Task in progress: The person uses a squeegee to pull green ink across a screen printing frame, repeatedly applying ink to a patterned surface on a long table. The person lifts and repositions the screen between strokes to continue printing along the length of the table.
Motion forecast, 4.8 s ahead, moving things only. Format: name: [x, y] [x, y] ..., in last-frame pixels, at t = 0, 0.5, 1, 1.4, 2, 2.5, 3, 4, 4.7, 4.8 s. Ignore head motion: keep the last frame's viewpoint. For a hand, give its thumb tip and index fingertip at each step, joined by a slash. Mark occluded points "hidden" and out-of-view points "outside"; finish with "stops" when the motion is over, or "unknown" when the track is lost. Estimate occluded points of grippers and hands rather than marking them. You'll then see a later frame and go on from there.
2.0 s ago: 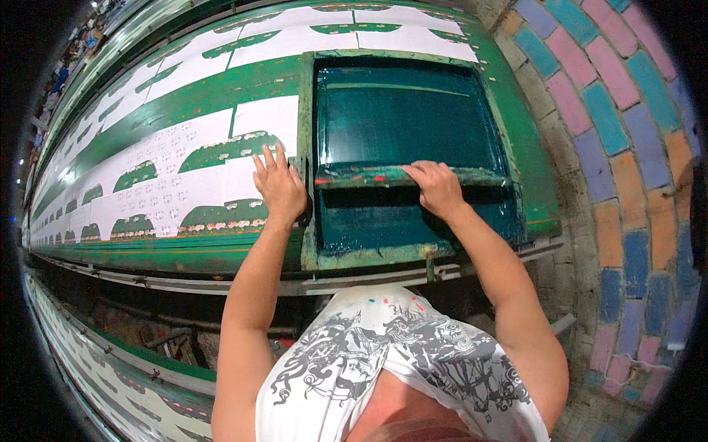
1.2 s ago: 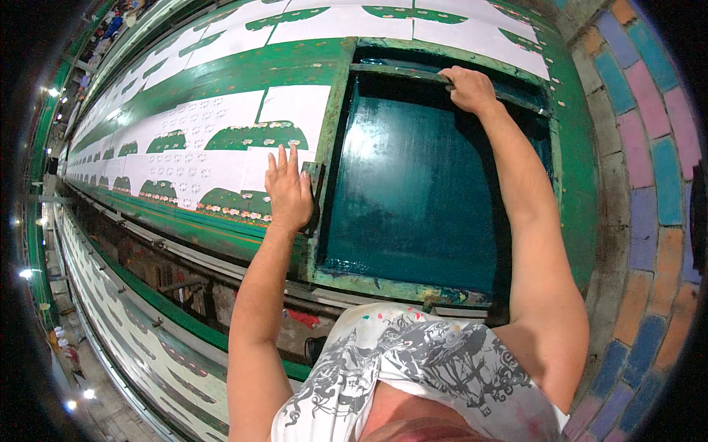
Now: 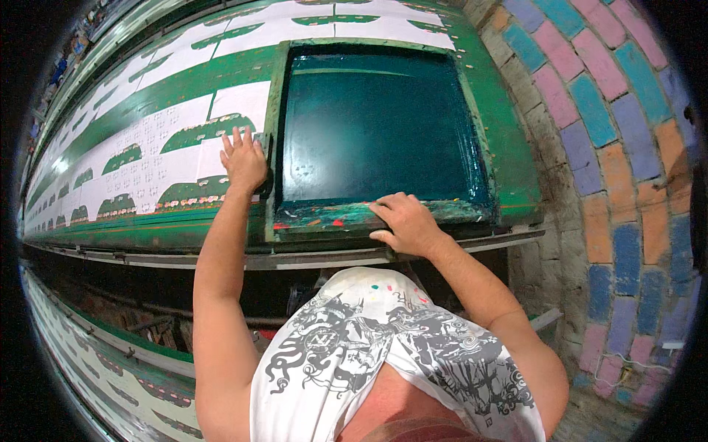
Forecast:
green screen printing frame: [378, 135] [387, 131] [390, 130] [398, 122] [500, 127] [516, 140] [543, 132] [505, 48] [472, 7] [463, 2]
paint-stained squeegee: [378, 214] [358, 224] stops
left hand: [257, 143]/[245, 128] [230, 152]/[227, 161] [239, 142]/[235, 166] [236, 143]/[229, 166] [327, 124]/[319, 164] [396, 159]/[366, 186] [474, 228]/[443, 239] [500, 192]/[483, 192] [496, 122]/[479, 130] [490, 115]/[473, 125]
right hand: [374, 234]/[373, 206] [474, 180]/[479, 156] [488, 178]/[485, 165] [515, 167]/[499, 150] [573, 161]/[561, 141] [584, 150]/[570, 133] [573, 110]/[554, 95] [515, 24]/[490, 18] outside outside

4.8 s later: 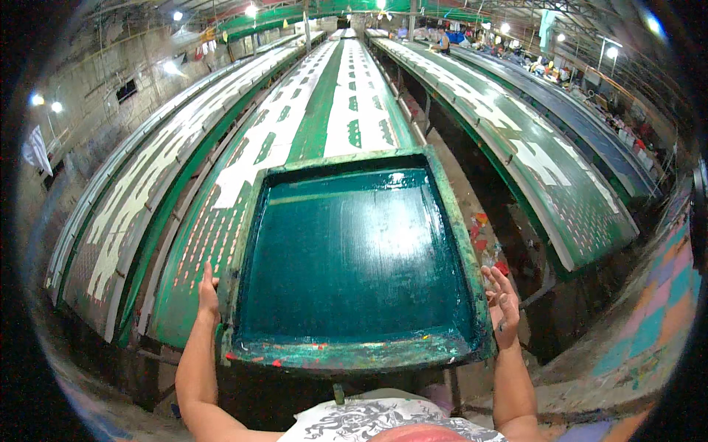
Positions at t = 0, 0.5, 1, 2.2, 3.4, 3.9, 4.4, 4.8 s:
green screen printing frame: [352, 256] [378, 258] [361, 269] [355, 328] [353, 266] [351, 271] [359, 268] [359, 268]
paint-stained squeegee: [345, 354] [345, 354] [345, 354] [345, 354] [345, 354] [345, 354] [431, 256] [414, 254]
left hand: [204, 263]/[224, 280] [235, 300]/[245, 325] [248, 357]/[251, 369] outside [377, 377]/[396, 376] [373, 378]/[390, 380] [373, 361]/[351, 367] [370, 353]/[347, 358]
right hand: [505, 294]/[492, 267] [530, 253]/[511, 237] [502, 220]/[481, 209] [410, 216]/[383, 219] [385, 179]/[368, 183] [411, 200]/[401, 199] [435, 241]/[426, 246] [420, 239]/[409, 246]

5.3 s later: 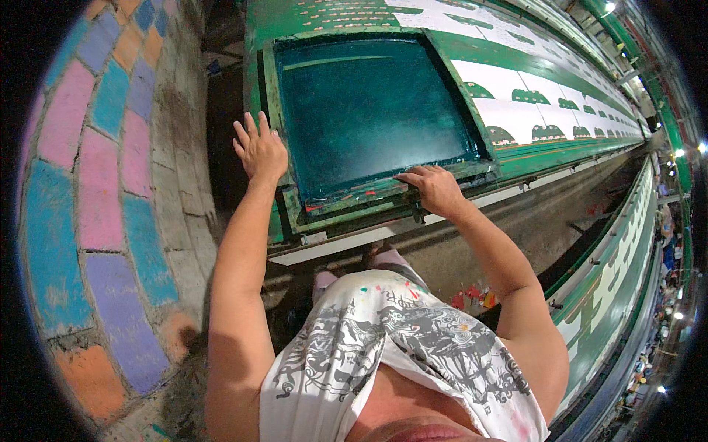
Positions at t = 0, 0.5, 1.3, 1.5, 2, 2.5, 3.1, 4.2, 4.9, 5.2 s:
green screen printing frame: [371, 119] [371, 119] [371, 119] [371, 119] [371, 119] [371, 119] [371, 119] [379, 121] [420, 105] [477, 89]
paint-stained squeegee: [400, 186] [373, 113] [357, 63] [352, 47] [358, 54] [382, 112] [404, 177] [408, 191] stops
right hand: [418, 189]/[400, 174] [383, 113]/[369, 103] [366, 61]/[356, 58] [365, 49]/[351, 44] [370, 57]/[356, 50] [391, 115]/[379, 107] [402, 188]/[396, 172] [480, 128]/[471, 121] [517, 104]/[503, 92] [549, 95]/[536, 87]

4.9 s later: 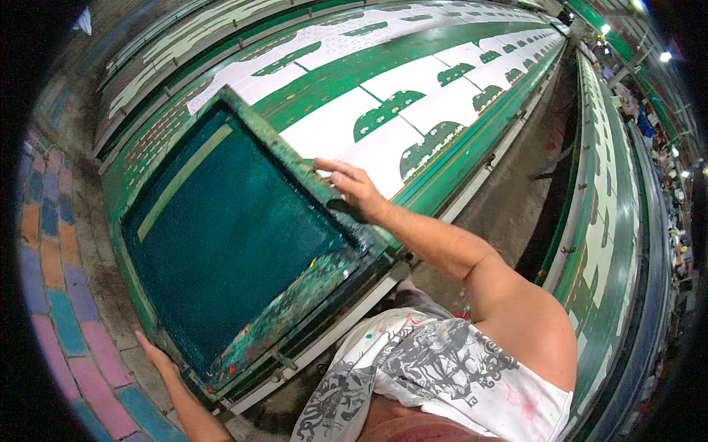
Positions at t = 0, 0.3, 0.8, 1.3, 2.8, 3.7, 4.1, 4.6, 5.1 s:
green screen printing frame: [241, 243] [293, 171] [387, 122] [404, 113] stops
paint-stained squeegee: [290, 315] [290, 315] [290, 315] [290, 315] [459, 151] [363, 78] [364, 76] [417, 110] [456, 148]
left hand: [136, 330]/[144, 333] [151, 270]/[170, 263] [276, 181]/[288, 182] [317, 170]/[335, 176] [343, 162]/[319, 156] [345, 180]/[321, 173] [345, 182]/[320, 174] [343, 163]/[313, 165] [593, 229]/[617, 201]
right hand: [329, 179]/[315, 163] [394, 105]/[376, 103] [466, 84]/[452, 83] [480, 81]/[464, 81] [466, 151]/[453, 147] [370, 81]/[358, 80] [371, 78]/[358, 78] [420, 113]/[408, 111] [453, 162]/[446, 149]

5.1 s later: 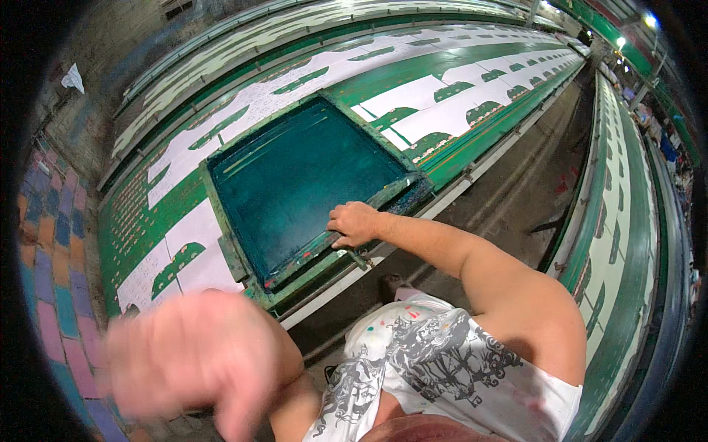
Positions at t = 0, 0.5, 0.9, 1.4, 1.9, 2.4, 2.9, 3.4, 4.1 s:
paint-stained squeegee: [345, 230] [320, 252] [361, 224] stops
left hand: [231, 428]/[129, 398] [469, 204]/[475, 178] [584, 147]/[557, 80] [583, 133]/[566, 72] [452, 133]/[439, 105] [482, 137]/[470, 119] [475, 140]/[460, 125] [464, 134]/[443, 115] [404, 164]/[380, 146]
right hand: [340, 246]/[338, 229] [370, 215]/[365, 203] [583, 112]/[561, 99] [625, 134]/[629, 116] [456, 117]/[453, 99] [463, 92]/[458, 89] [448, 81]/[449, 75] [424, 96]/[421, 83] [420, 167]/[407, 147]

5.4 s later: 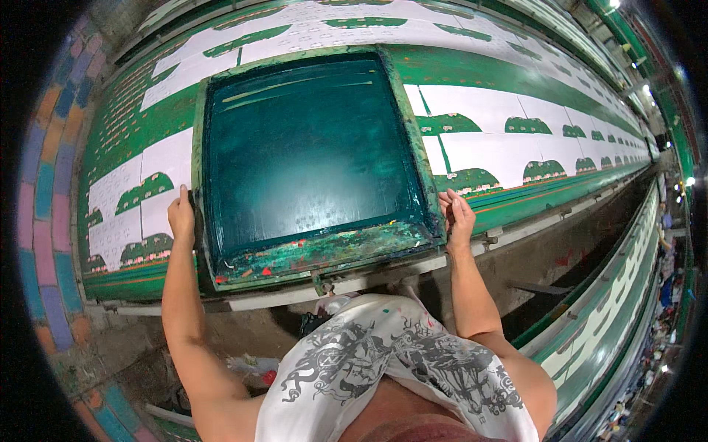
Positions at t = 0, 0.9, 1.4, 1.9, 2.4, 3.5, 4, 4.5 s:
green screen printing frame: [312, 164] [337, 151] [466, 125] [515, 125] [517, 129] [530, 135] stops
paint-stained squeegee: [326, 252] [326, 252] [326, 252] [326, 252] [326, 252] [549, 184] [547, 185] [542, 162]
left hand: [183, 185]/[192, 204] [172, 172]/[192, 186] [299, 104]/[315, 121] [449, 120]/[447, 143] [473, 123]/[466, 146] [486, 126]/[464, 143] [489, 123]/[466, 123] [484, 127]/[467, 128]
right hand: [455, 199]/[449, 190] [486, 187]/[465, 161] [553, 149]/[541, 136] [585, 157]/[573, 149] [585, 163]/[574, 155] [562, 188]/[561, 178] [556, 187]/[547, 180] [547, 164]/[542, 155]

